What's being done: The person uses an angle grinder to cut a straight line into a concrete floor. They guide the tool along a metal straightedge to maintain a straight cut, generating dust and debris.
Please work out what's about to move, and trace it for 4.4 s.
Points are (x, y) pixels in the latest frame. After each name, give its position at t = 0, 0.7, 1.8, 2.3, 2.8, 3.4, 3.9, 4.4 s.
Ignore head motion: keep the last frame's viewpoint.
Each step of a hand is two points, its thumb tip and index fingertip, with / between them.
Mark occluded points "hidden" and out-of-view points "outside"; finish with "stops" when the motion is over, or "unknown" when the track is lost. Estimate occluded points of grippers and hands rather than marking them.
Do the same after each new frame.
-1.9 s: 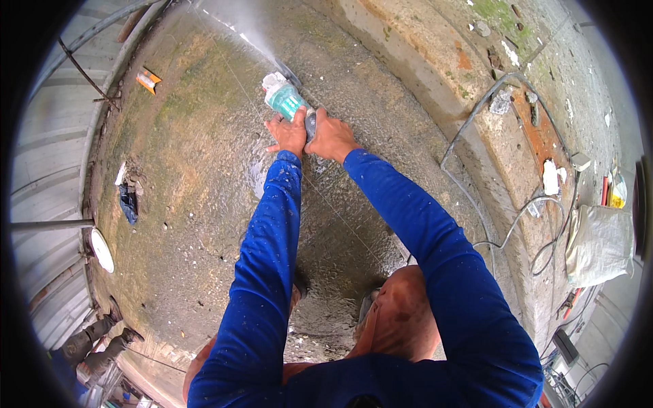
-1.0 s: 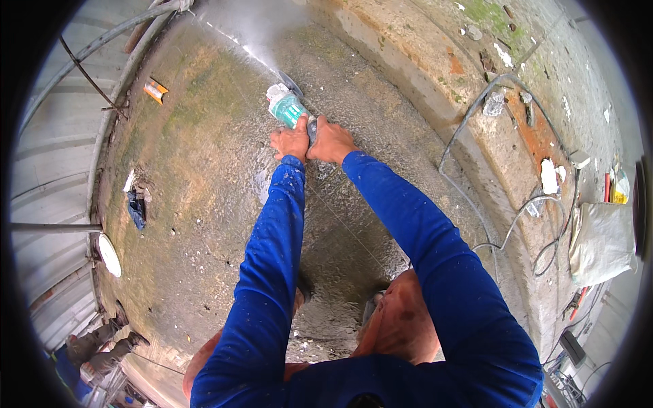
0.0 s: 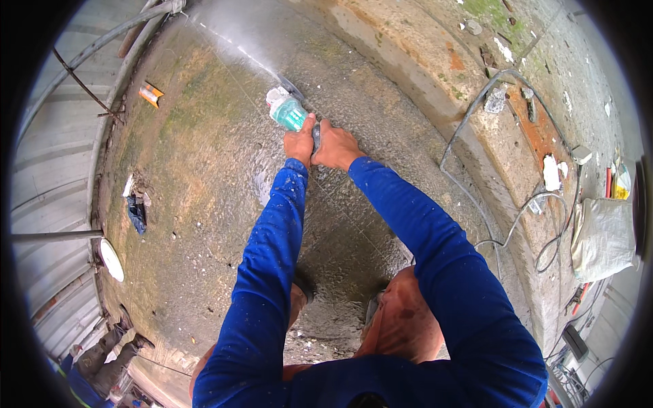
teal angle grinder: (295, 117) (300, 122) (300, 125) (307, 130) (313, 133) (314, 137) (318, 138) (323, 143)
left hand: (312, 115)/(311, 129) (316, 121)/(310, 135) (319, 124)/(314, 138) (325, 129)/(317, 143) (331, 132)/(321, 146) (333, 137)/(325, 148) (337, 138)/(326, 151) (342, 143)/(329, 156)

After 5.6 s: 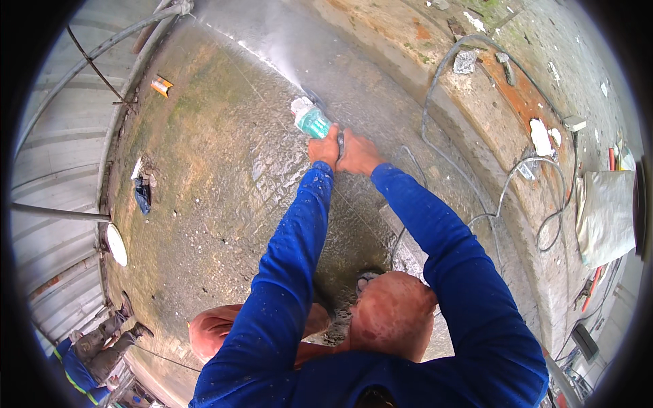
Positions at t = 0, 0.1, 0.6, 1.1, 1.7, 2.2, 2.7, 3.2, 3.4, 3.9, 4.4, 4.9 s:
teal angle grinder: (318, 125) (320, 127) (321, 128) (325, 132) (328, 138) (335, 141) (335, 140) (340, 146) (340, 148) (345, 153) (349, 154) (350, 161)
left hand: (334, 127)/(324, 140) (337, 128)/(325, 141) (339, 130)/(328, 142) (342, 134)/(330, 147) (348, 139)/(336, 149) (353, 143)/(341, 152) (353, 142)/(342, 153) (360, 149)/(348, 159) (360, 151)/(348, 162) (365, 155)/(351, 165) (368, 157)/(356, 168) (370, 163)/(357, 170)
right hand: (339, 166)/(349, 139) (341, 168)/(350, 139) (342, 170)/(352, 141) (346, 174)/(356, 146) (352, 180)/(361, 150) (355, 184)/(365, 154) (357, 184)/(366, 153) (363, 191)/(372, 161) (363, 192)/(372, 163) (367, 197)/(376, 167) (370, 199)/(379, 170) (374, 204)/(382, 177)

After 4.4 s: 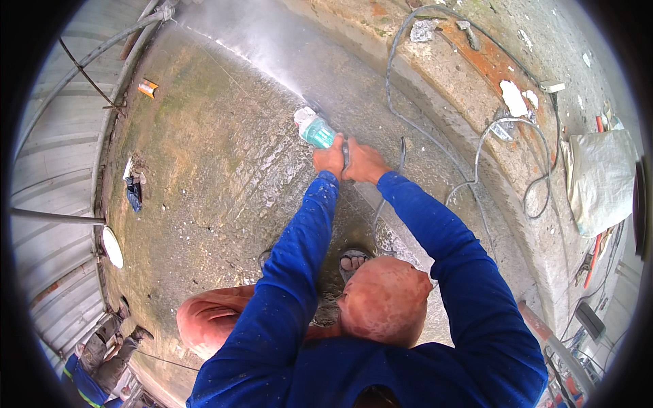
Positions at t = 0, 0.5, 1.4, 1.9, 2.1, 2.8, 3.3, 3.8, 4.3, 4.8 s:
teal angle grinder: (322, 135) (325, 141) (328, 145) (337, 150) (335, 149) (340, 152) (340, 147) (320, 130) (345, 129) (383, 159)
left hand: (342, 136)/(332, 149) (344, 142)/(334, 151) (347, 147)/(339, 155) (356, 151)/(345, 159) (354, 150)/(344, 158) (358, 153)/(350, 163) (360, 147)/(350, 158) (341, 131)/(329, 142) (369, 136)/(343, 134) (406, 171)/(403, 163)
right hand: (346, 177)/(353, 148) (350, 181)/(357, 154) (355, 186)/(361, 158) (361, 191)/(368, 164) (360, 189)/(366, 163) (363, 192)/(371, 165) (363, 186)/(370, 158) (344, 169)/(351, 139) (361, 171)/(374, 141) (400, 216)/(420, 183)

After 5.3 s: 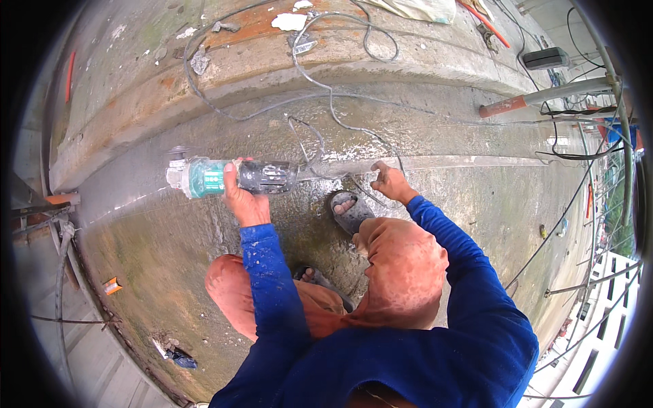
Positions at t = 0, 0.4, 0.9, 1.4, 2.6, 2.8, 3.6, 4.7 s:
teal angle grinder: (227, 177) (210, 204) (247, 173) (291, 154) (315, 149) (293, 156) (271, 151) (254, 177)
gray power cord: (383, 166) (348, 190) (481, 114) (499, 40) (371, 91) stops
long metal straightedge: (439, 161) (439, 161) (439, 161) (439, 161) (439, 161) (439, 161) (362, 178) (363, 166)
left hand: (226, 166)/(232, 162) (205, 197)/(216, 185) (249, 165)/(259, 156) (296, 146)/(300, 139) (324, 135)/(319, 139) (304, 144)/(299, 148) (285, 167)/(285, 157) (260, 169)/(260, 173)
right hand: (372, 182)/(373, 165) (351, 194)/(348, 186) (482, 111)/(476, 110) (520, 30)/(520, 29) (368, 157)/(329, 127) (339, 164)/(311, 139) (313, 156)/(298, 135) (294, 178)/(278, 161)

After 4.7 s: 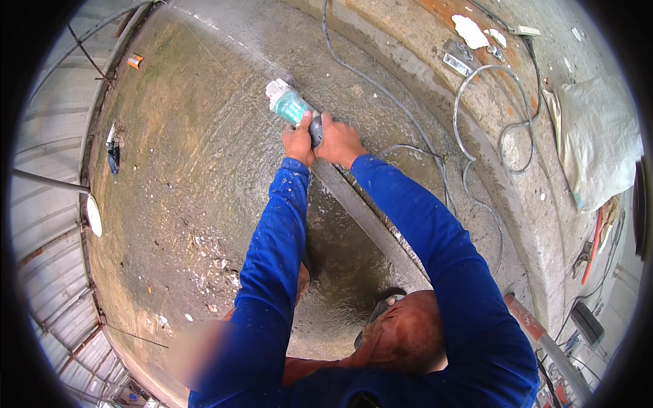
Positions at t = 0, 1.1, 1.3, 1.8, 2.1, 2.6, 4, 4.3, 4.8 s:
teal angle grinder: (296, 110) (295, 112) (294, 110) (295, 110) (296, 110) (296, 110) (300, 114) (302, 114) (308, 118)
left hand: (307, 111)/(306, 115) (307, 112)/(307, 118) (307, 110)/(306, 116) (307, 109)/(304, 117) (308, 110)/(303, 120) (307, 112)/(302, 122) (311, 117)/(307, 124) (314, 116)/(311, 123) (320, 120)/(318, 128)
right hand: (320, 150)/(328, 123) (321, 150)/(328, 125) (320, 148)/(328, 123) (317, 150)/(329, 122) (317, 149)/(329, 122) (318, 150)/(329, 122) (323, 158)/(333, 127) (325, 159)/(336, 129) (333, 163)/(341, 134)

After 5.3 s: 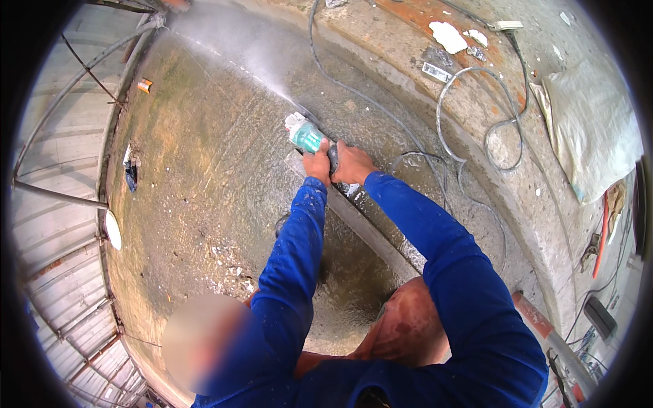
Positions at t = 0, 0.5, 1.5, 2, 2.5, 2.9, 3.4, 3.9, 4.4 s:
teal angle grinder: (311, 139) (311, 139) (319, 145) (322, 149) (327, 153) (326, 153) (333, 159) (335, 159) (343, 166)
left hand: (324, 139)/(321, 142) (324, 139)/(321, 146) (334, 145)/(331, 150) (335, 151)/(332, 154) (340, 154)/(335, 156) (339, 152)/(335, 155) (346, 159)/(340, 161) (348, 160)/(341, 161) (356, 168)/(348, 168)

